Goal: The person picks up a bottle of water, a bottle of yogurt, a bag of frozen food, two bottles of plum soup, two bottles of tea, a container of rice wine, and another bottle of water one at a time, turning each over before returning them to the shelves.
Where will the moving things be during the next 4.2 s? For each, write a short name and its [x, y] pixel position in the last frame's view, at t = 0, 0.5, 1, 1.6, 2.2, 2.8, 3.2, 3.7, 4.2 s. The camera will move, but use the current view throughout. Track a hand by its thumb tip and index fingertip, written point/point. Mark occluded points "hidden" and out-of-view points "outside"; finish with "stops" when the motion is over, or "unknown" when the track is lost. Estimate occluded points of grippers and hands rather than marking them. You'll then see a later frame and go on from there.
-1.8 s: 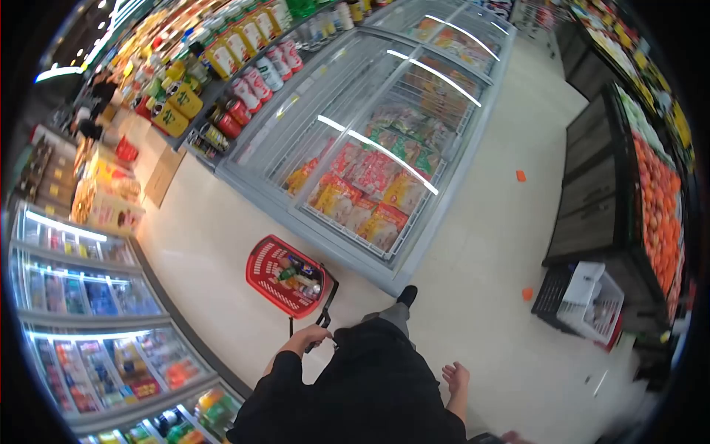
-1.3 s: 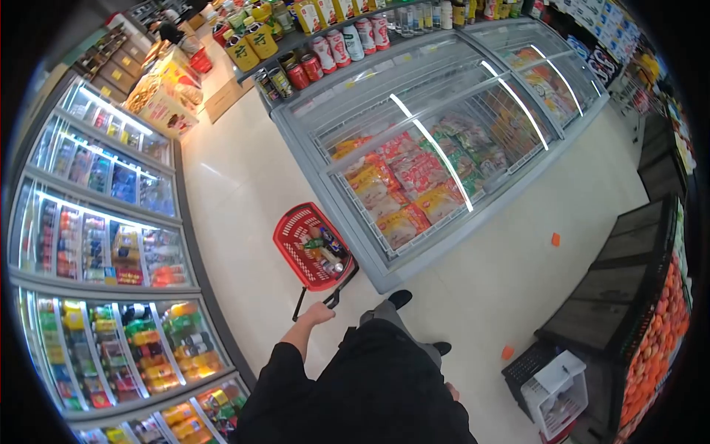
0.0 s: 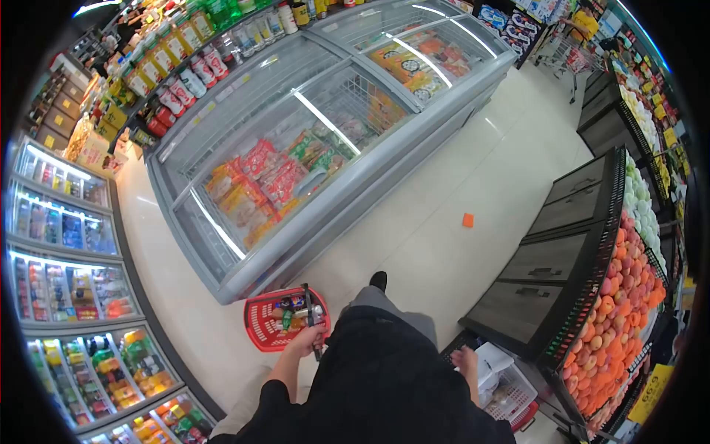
red shopping basket: [285, 319] [323, 300] [399, 260] [437, 170] [452, 137] [457, 113] [442, 110] [435, 110] [435, 114]
sliding glass freezer lid: [430, 61] [430, 61] [430, 61] [430, 61] [430, 61] [430, 61] [432, 64] [425, 62] [415, 48]
left hand: [327, 332]/[318, 336] [355, 305]/[357, 313] [424, 264]/[426, 271] [448, 177]/[452, 179] [459, 150]/[460, 153] [469, 128]/[472, 134] [459, 125]/[466, 130] [454, 123]/[463, 130] [453, 130]/[462, 136]
right hand: [463, 347]/[458, 349] [489, 295]/[489, 299] [540, 230]/[537, 234] [531, 176]/[528, 180] [505, 90]/[502, 93] [473, 56]/[472, 64] [472, 61]/[475, 70] [459, 52]/[458, 57] [442, 47]/[444, 54]

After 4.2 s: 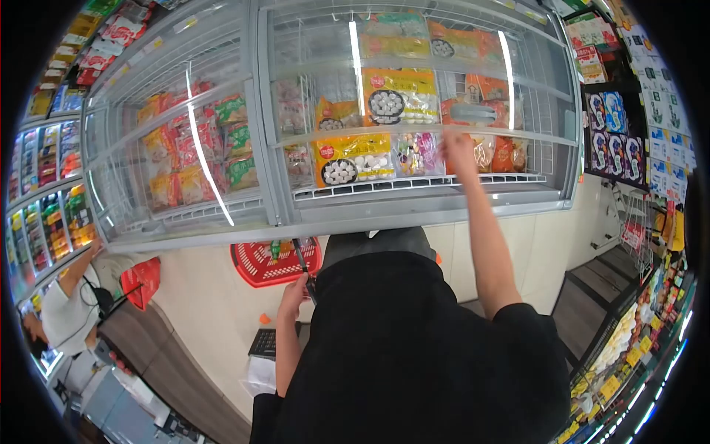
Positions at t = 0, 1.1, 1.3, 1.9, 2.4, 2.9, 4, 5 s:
yellow bag of frozen rice balls: [354, 160] [392, 193] [398, 215] [409, 247] [410, 215] [410, 213] [421, 224] [375, 186]
left hand: [305, 273]/[314, 283] [320, 230]/[323, 233] [331, 208]/[334, 207] [346, 252]/[362, 226] [371, 232]/[374, 210] [352, 207]/[349, 189] [392, 214]/[346, 177] [343, 180]/[344, 180]
right hand: [443, 129]/[438, 140] [406, 192]/[398, 198] [422, 229]/[416, 234] [464, 285]/[460, 281] [452, 208]/[429, 198] [415, 231]/[417, 215] [431, 209]/[390, 199] [417, 184]/[413, 177]

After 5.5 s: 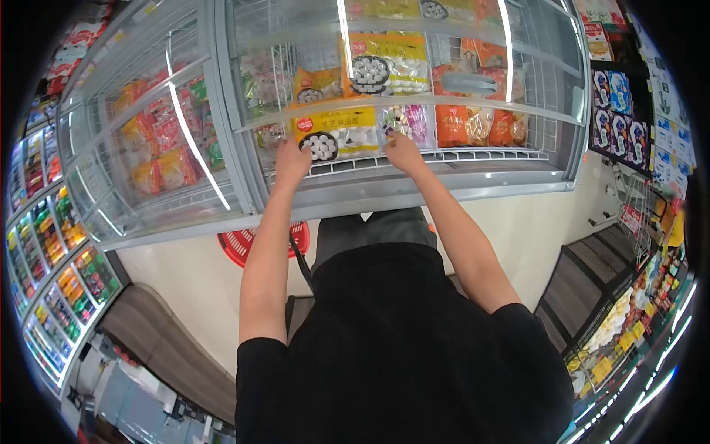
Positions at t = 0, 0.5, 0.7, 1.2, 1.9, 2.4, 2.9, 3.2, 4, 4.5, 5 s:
red shopping basket: [253, 242] [253, 242] [253, 242] [253, 242] [253, 242] [279, 249] [295, 261] [291, 263] [289, 275] [312, 278] [391, 283]
sliding glass freezer lid: [404, 58] [407, 54] [412, 52] [418, 72] [403, 101] [422, 96] [434, 90] stops
left hand: [305, 145]/[295, 136] [321, 141]/[312, 115] [320, 141]/[311, 114] [319, 165]/[308, 141] [283, 233]/[280, 224] [319, 258]/[320, 261] [342, 296]/[342, 300] [336, 299]/[337, 304] [341, 309]/[342, 317] [361, 309]/[358, 314] [440, 300]/[439, 304]
right hand: [388, 147]/[390, 136] [370, 112]/[370, 93] [427, 99]/[434, 79] [461, 117]/[462, 107] [449, 180]/[453, 174] [472, 189]/[473, 188] [460, 282]/[458, 284] [461, 292]/[458, 292] [443, 329]/[441, 328] [471, 309]/[468, 307] [502, 311]/[500, 309]

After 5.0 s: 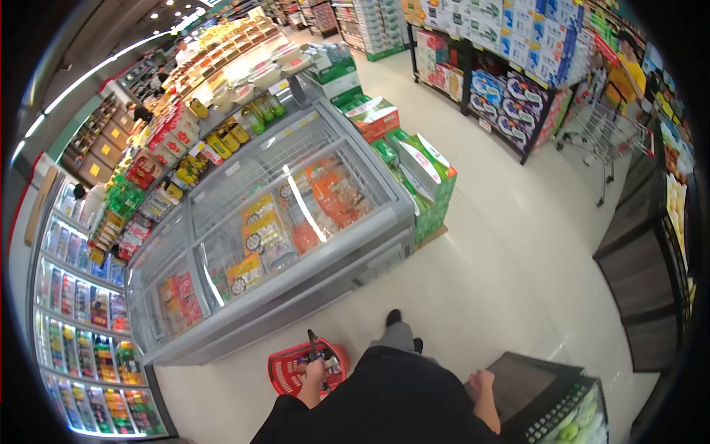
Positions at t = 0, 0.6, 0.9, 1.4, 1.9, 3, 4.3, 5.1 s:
red shopping basket: [305, 369] [350, 313] [373, 298] [445, 274] [484, 217] [503, 172] [474, 111] [447, 83]
left hand: [323, 362]/[325, 367] [373, 291]/[376, 293] [395, 287]/[398, 289] [473, 272]/[472, 282] [506, 218]/[509, 223] [517, 182]/[527, 186] [472, 118]/[480, 118] [443, 93]/[450, 90]
right hand: [478, 370]/[476, 371] [535, 332]/[532, 334] [546, 306]/[543, 310] [583, 245]/[581, 249] [568, 198]/[566, 202] [546, 129]/[546, 133] [492, 92]/[493, 95] [449, 65]/[450, 67]

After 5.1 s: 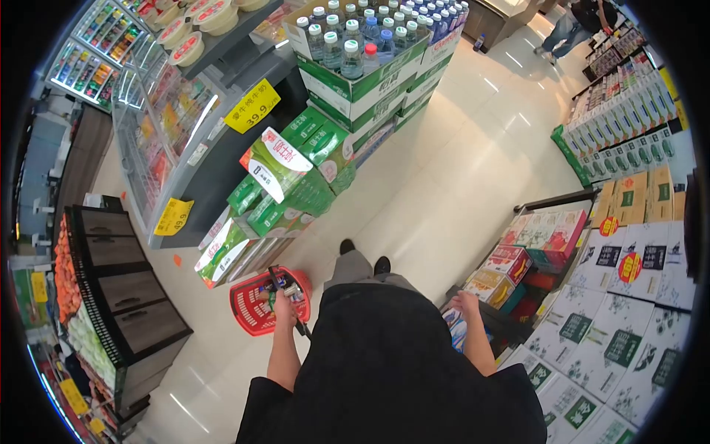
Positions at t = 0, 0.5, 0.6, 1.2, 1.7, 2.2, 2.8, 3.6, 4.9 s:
red shopping basket: [268, 301] [277, 253] [275, 242] [263, 225] [299, 187] [317, 167] [305, 175] [350, 136] [358, 42]
left hand: [281, 288]/[283, 303] [289, 237]/[293, 252] [290, 227]/[294, 241] [304, 212]/[309, 222] [328, 184]/[334, 191] [343, 171]/[351, 178] [340, 174]/[346, 183] [378, 134]/[387, 140] outside
right hand: [458, 293]/[456, 293] [442, 253]/[441, 255] [446, 234]/[444, 237] [437, 173]/[436, 178] [448, 126]/[446, 130] [453, 123]/[452, 127] [458, 131]/[457, 135] [465, 69]/[465, 75] outside

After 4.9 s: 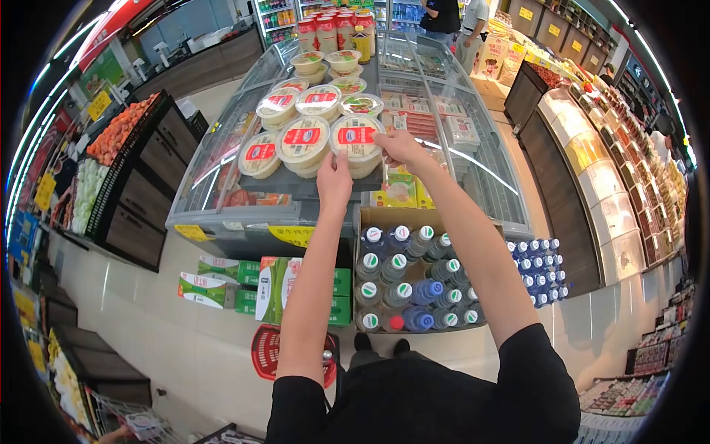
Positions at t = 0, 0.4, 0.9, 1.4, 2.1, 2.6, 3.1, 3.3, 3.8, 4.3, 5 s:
round rice wine tub with red label: [357, 139] [368, 136] [418, 229] [453, 263] [450, 275] [458, 283] [453, 281] [441, 283] [400, 166] [356, 143] [359, 144]
left hand: [343, 154]/[345, 154] [348, 160]/[338, 146] [379, 202]/[387, 194] [401, 234]/[415, 236] [427, 290]/[425, 274] [446, 310]/[439, 289] [439, 307]/[432, 288] [413, 291]/[415, 282] [358, 233]/[359, 217] [357, 179]/[338, 157] [339, 220]/[325, 199]
right hand: [373, 136]/[381, 151] [389, 153]/[388, 161] [452, 257]/[445, 233] [484, 281]/[472, 264] [481, 299]/[464, 284] [481, 291]/[469, 279] [475, 292]/[463, 281] [471, 295]/[455, 288] [423, 177]/[418, 172] [376, 146]/[376, 153] [400, 188]/[399, 185]

